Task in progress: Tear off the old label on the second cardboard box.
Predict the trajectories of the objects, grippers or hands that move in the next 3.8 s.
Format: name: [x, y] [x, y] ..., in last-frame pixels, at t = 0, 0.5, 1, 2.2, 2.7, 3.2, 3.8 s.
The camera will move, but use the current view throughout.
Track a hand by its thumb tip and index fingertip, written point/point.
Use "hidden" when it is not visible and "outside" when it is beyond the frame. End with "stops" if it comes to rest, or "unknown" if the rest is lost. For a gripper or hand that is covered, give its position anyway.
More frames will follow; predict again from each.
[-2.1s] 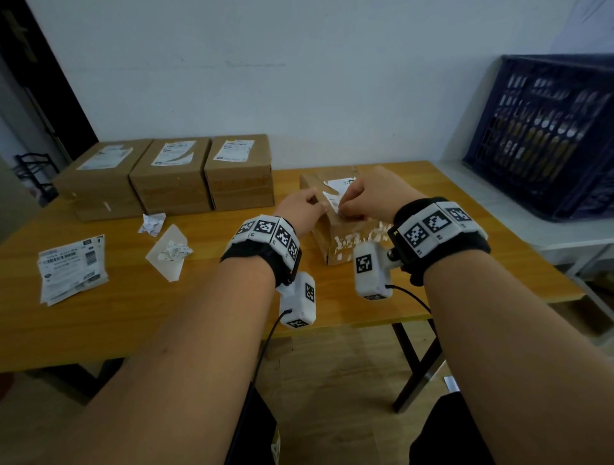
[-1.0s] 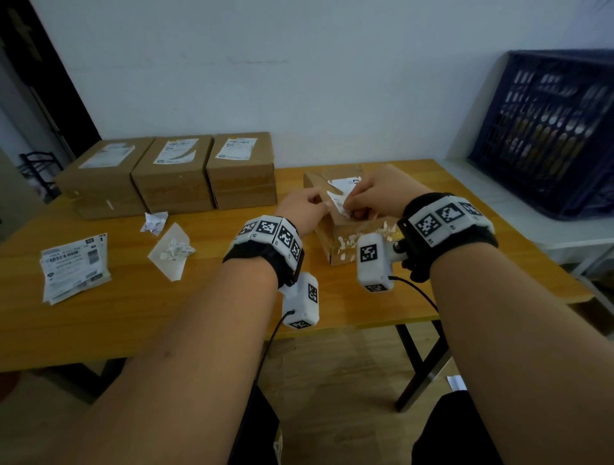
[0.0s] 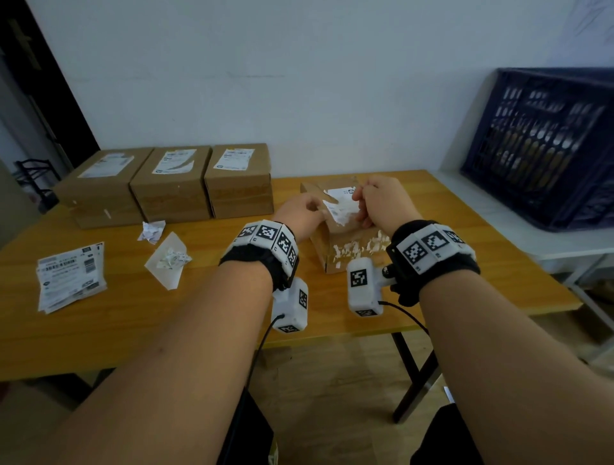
taped cardboard box with torn label: [343, 228] [332, 231] [323, 229] [302, 244] stops
left hand: [325, 207]/[325, 201] [289, 199]/[303, 199] [290, 207]/[296, 215] [272, 229]/[271, 232] [275, 231]/[271, 234] [275, 234]/[272, 233] [282, 221]/[275, 230]
right hand: [372, 191]/[354, 199] [324, 224]/[324, 222] [353, 213]/[338, 211] [309, 216]/[304, 222] [280, 226]/[287, 227] [273, 233]/[292, 225] [293, 223]/[290, 221]

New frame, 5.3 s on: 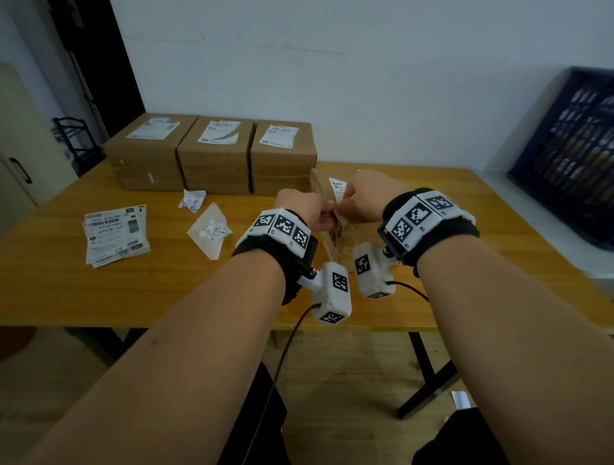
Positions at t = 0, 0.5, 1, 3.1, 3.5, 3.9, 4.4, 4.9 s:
taped cardboard box with torn label: [351, 219] [353, 218] [353, 217] [349, 216] [349, 216] [349, 216] [349, 216] [363, 221]
left hand: [334, 212]/[329, 213] [335, 210]/[331, 211] [335, 211]/[333, 210] [188, 218]/[190, 222] unknown
right hand: [338, 206]/[354, 212] [341, 202]/[340, 205] [354, 190]/[356, 203] [226, 200]/[229, 212] [221, 234]/[224, 231] [238, 214]/[236, 220] [348, 178]/[331, 180] [375, 206]/[362, 206]

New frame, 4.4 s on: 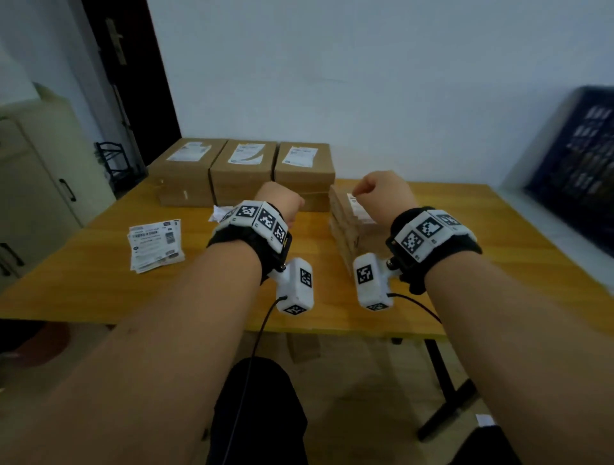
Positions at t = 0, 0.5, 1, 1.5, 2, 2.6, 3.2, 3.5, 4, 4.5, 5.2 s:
taped cardboard box with torn label: [366, 230] [381, 233] [380, 238] [378, 239] [373, 238] [383, 238] [390, 238] stops
left hand: [298, 203]/[299, 206] [343, 211]/[345, 218] [346, 212]/[340, 215] [349, 203]/[352, 197] [344, 205]/[328, 212] [336, 201]/[330, 186] [352, 213]/[353, 206] stops
right hand: [366, 194]/[351, 195] [392, 220]/[380, 219] [367, 219]/[371, 211] [390, 219]/[395, 212] [359, 224]/[378, 227] [409, 225]/[395, 224] [370, 209]/[371, 205] [368, 208]/[367, 211] [371, 209]/[363, 214] [365, 205]/[363, 210] [370, 198]/[364, 211]

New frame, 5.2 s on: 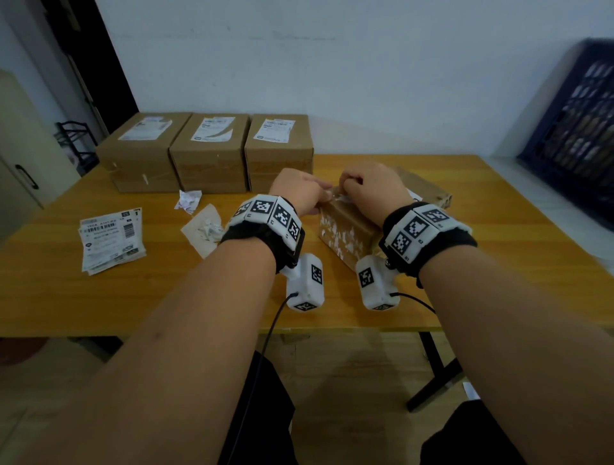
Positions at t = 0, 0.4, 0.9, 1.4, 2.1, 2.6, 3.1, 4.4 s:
left hand: [330, 194]/[333, 186] [331, 195]/[334, 186] [330, 194]/[334, 186] [333, 194]/[336, 185] [332, 191]/[336, 183] [332, 192]/[337, 183] [331, 191]/[335, 183] [341, 189]/[331, 182]
right hand: [349, 176]/[344, 191] [347, 176]/[346, 191] [354, 175]/[344, 190] [350, 179]/[348, 196] [360, 180]/[344, 193] [369, 181]/[359, 190] [360, 188]/[354, 193] [382, 178]/[371, 179]

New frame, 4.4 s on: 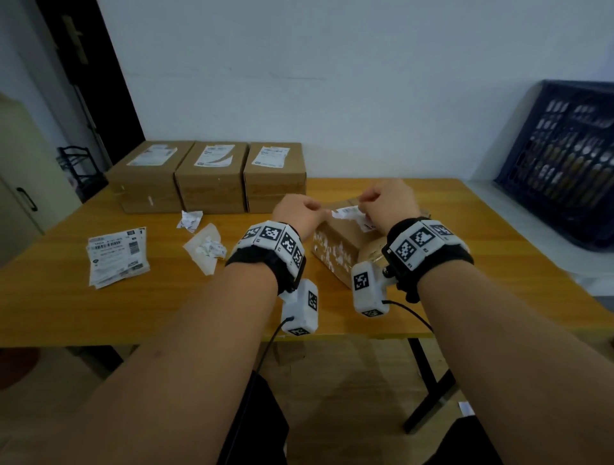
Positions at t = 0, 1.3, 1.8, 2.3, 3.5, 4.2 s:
taped cardboard box with torn label: [359, 239] [366, 234] [366, 234] [366, 234] [365, 233] [371, 232]
left hand: [331, 209]/[322, 203] [188, 241]/[189, 240] [187, 246]/[189, 242] [195, 230]/[197, 229] [335, 216]/[332, 207] [347, 216]/[353, 208]
right hand: [367, 200]/[358, 200] [222, 238]/[205, 242] unknown

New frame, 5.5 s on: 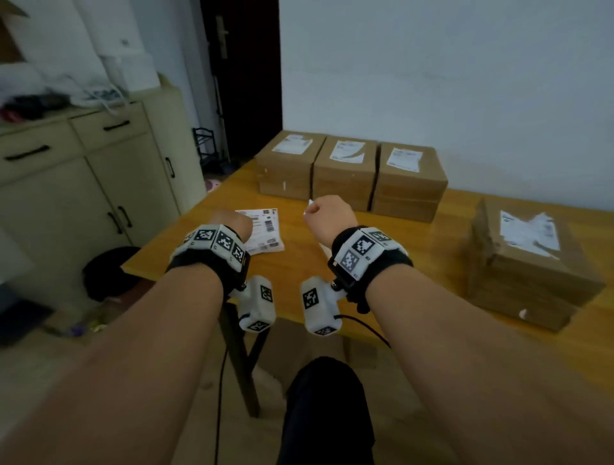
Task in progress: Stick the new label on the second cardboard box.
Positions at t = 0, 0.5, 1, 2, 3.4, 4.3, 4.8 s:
new white shipping label: [259, 230] [250, 227] [263, 199] [482, 181] [593, 224] [594, 220] [594, 219]
right hand: [313, 214]/[309, 225] [264, 239]/[277, 238] [284, 211]/[285, 221] [503, 215]/[494, 216] [550, 231]/[537, 232] [550, 226]/[536, 226] [547, 228]/[544, 232]

